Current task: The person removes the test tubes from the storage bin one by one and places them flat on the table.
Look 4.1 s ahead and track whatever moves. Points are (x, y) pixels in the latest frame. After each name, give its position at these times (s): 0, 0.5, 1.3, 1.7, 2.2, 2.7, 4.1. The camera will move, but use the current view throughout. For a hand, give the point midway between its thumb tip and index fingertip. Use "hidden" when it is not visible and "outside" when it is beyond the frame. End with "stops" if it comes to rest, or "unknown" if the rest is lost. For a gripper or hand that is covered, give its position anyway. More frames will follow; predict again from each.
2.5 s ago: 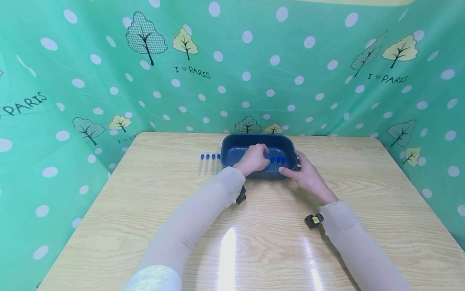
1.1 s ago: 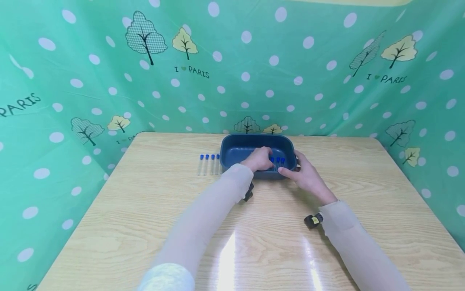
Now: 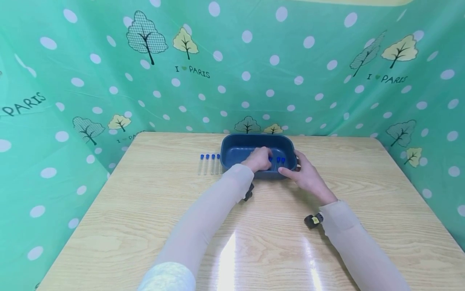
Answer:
clear test tube with blue cap: (270, 162) (270, 162) (266, 155) (267, 150) (261, 150) (254, 151) (231, 154)
left hand: (269, 160) (269, 160) (268, 153) (268, 148) (262, 148) (254, 149) (232, 153)

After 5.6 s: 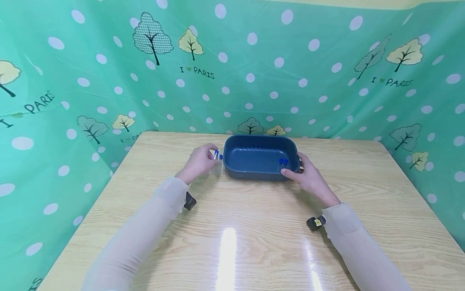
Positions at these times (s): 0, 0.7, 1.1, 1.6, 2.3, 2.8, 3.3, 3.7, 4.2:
clear test tube with blue cap: (214, 157) (206, 157) (202, 159) (200, 162) stops
left hand: (215, 155) (205, 156) (201, 157) (197, 157) stops

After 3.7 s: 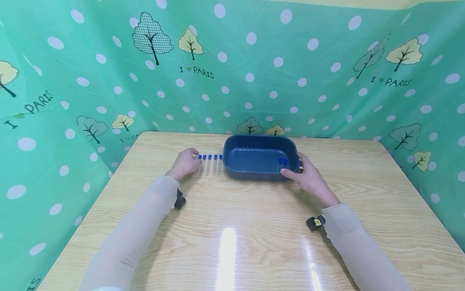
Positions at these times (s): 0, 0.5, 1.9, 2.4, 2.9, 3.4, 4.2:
left hand: (195, 157) (195, 157) (213, 161) (221, 160) (230, 159) (244, 157) (258, 157)

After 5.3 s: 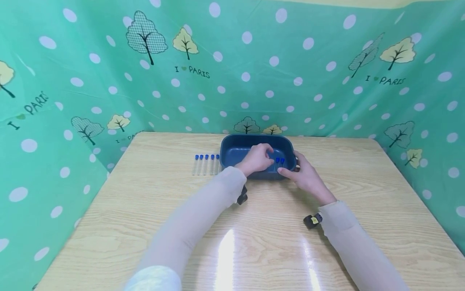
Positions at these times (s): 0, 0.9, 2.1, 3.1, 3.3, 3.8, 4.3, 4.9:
clear test tube with blue cap: (277, 165) (277, 164) (275, 163) (273, 162) (272, 162) (269, 159) (264, 156) (263, 153)

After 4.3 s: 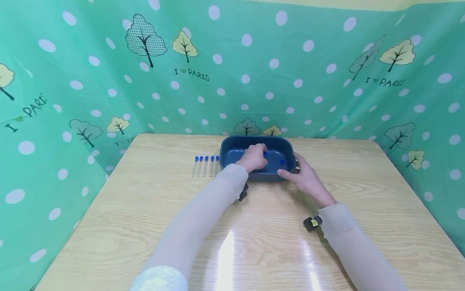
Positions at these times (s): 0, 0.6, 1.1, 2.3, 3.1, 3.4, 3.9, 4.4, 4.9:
clear test tube with blue cap: (264, 158) (263, 155) (261, 155) (246, 153) (235, 155) (229, 155) (222, 155) (212, 156) (205, 159)
left hand: (264, 156) (265, 153) (263, 152) (247, 151) (236, 153) (230, 153) (222, 154) (212, 155) (204, 157)

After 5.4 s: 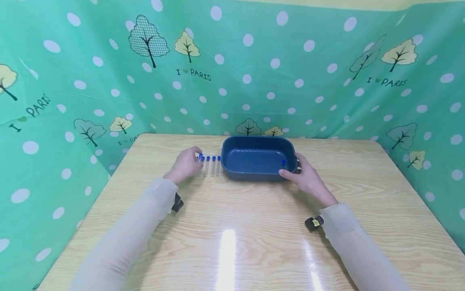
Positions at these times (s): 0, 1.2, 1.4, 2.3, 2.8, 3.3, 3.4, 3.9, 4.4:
left hand: (198, 158) (189, 160) (189, 160) (187, 160) (186, 160) (185, 160) (184, 160) (185, 160) (192, 160)

